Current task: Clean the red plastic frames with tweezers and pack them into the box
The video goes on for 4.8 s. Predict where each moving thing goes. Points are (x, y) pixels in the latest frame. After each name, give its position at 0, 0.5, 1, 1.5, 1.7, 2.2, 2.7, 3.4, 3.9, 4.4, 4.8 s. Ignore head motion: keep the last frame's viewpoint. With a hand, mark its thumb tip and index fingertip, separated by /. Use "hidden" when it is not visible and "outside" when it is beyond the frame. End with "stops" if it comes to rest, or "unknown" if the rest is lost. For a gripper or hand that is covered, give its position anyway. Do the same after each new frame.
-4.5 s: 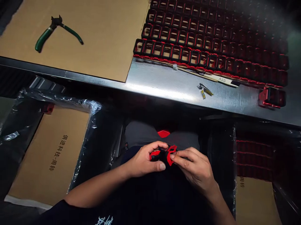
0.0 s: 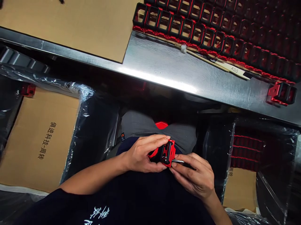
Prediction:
metal nail clipper: (178, 161) (178, 161) (176, 162) (176, 160) (179, 158) (177, 161) (177, 160) (225, 91) (227, 84) stops
red and black plastic frame: (168, 153) (168, 153) (167, 153) (167, 153) (167, 153) (168, 153) (167, 154) (168, 155) (165, 156) (162, 159) (162, 160)
red and black plastic frame: (154, 154) (154, 154) (153, 154) (152, 152) (153, 153) (154, 154) (153, 153) (155, 156) (153, 157) (152, 160) (152, 161)
left hand: (167, 164)/(171, 139) (168, 165)/(172, 139) (167, 166)/(172, 141) (167, 165)/(170, 140) (167, 165)/(171, 140) (167, 166)/(172, 141) (166, 165)/(171, 140) (166, 166)/(170, 141) (164, 167)/(165, 144) (163, 167)/(166, 147) (163, 169)/(166, 147)
right hand: (173, 167)/(172, 166) (173, 167)/(170, 165) (172, 167)/(168, 166) (175, 165)/(173, 165) (178, 161)/(178, 162) (172, 167)/(172, 168) (177, 164)/(175, 166) (221, 92)/(228, 86) (163, 156)/(159, 154) (163, 154)/(160, 163) (164, 157)/(156, 158)

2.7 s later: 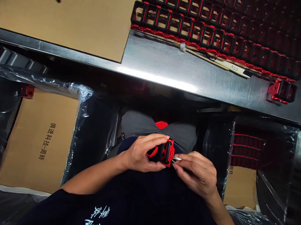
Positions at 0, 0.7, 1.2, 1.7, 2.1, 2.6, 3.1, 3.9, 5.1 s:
metal nail clipper: (177, 159) (225, 89) (226, 83) stops
red and black plastic frame: (167, 153) (168, 154) (165, 155) (161, 158) (161, 160) (162, 161) (163, 162) (163, 162) (21, 97)
red and black plastic frame: (153, 153) (155, 156) (153, 157) (152, 160) (152, 161) (152, 163) (154, 164) (154, 165) hidden
left hand: (166, 164)/(171, 139) (167, 166)/(170, 140) (164, 167)/(165, 144) (163, 167)/(166, 146) (163, 168)/(166, 147) (164, 171)/(167, 149) (164, 170)/(169, 151) (164, 169)/(171, 151) (24, 98)/(27, 103)
right hand: (177, 163)/(175, 165) (221, 90)/(228, 84) (163, 156)/(160, 154) (163, 154)/(160, 162) (164, 156)/(157, 157) (166, 159)/(157, 160) (166, 159)/(158, 161) (168, 159)/(161, 166) unknown

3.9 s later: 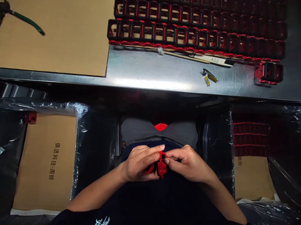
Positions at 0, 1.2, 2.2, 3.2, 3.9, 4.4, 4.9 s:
red and black plastic frame: (162, 164) (26, 124) (39, 117) stops
red and black plastic frame: (151, 169) hidden (22, 134) (168, 145) (168, 144) (167, 146) (168, 148)
left hand: (163, 171)/(164, 152) (28, 124)/(31, 128) (23, 114)/(38, 117) (166, 157)/(169, 139) (160, 155)/(167, 134) (167, 160)/(166, 139) (173, 163)/(165, 137)

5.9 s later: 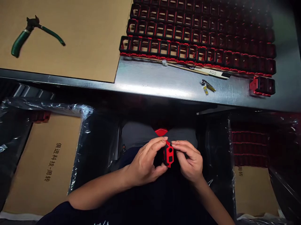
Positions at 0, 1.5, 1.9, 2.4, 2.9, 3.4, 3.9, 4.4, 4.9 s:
metal nail clipper: (207, 86) (207, 86) (207, 86) (207, 86) (210, 89) (176, 161) (175, 168) (174, 168) (170, 169)
red and black plastic frame: (169, 154) (170, 158) (175, 154) (163, 148) (161, 151) (163, 155) (164, 161) (164, 160) (162, 159)
left hand: (165, 160)/(168, 142) (168, 170)/(168, 140) (167, 161)/(167, 145) (164, 159)/(163, 136) (159, 161)/(163, 140) (162, 167)/(165, 139) (165, 172)/(169, 145) stops
right hand: (178, 150)/(171, 148) (175, 157)/(170, 158) (174, 162)/(173, 160) (175, 147)/(167, 146) (207, 88)/(209, 86) (184, 163)/(179, 159) (174, 172)/(170, 173) (172, 172)/(169, 172) (169, 175)/(166, 175)

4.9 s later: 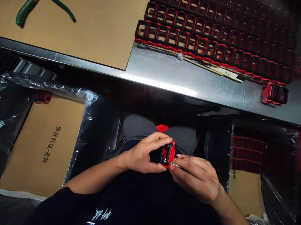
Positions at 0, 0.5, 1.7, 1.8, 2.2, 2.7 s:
metal nail clipper: (176, 164) (210, 93) (211, 81) stops
red and black plastic frame: (167, 154) (154, 144) (159, 152) (160, 151) stops
left hand: (168, 167)/(176, 139) (153, 166)/(158, 132) (164, 169)/(158, 141) (164, 169)/(158, 139) (164, 164)/(161, 132) (164, 165)/(165, 134)
right hand: (173, 170)/(170, 169) (205, 97)/(212, 93) (165, 152)/(157, 153) (166, 152)/(158, 150) (166, 151)/(159, 147) (166, 153)/(163, 150)

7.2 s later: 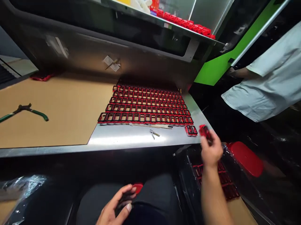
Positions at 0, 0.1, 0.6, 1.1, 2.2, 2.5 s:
red and black plastic frame: (204, 131) (166, 161) (122, 216) (117, 217) outside outside
red and black plastic frame: (208, 137) (172, 170) (129, 214) (134, 207) (130, 218) (132, 211)
left hand: (127, 202)/(131, 185) (135, 199)/(139, 176) (126, 212)/(132, 189) (128, 223)/(130, 199) outside/(133, 201) outside/(130, 202)
right hand: (200, 136)/(206, 129) (172, 168)/(172, 158) outside/(127, 197) outside/(132, 191) (134, 216)/(132, 213) (131, 221)/(129, 219)

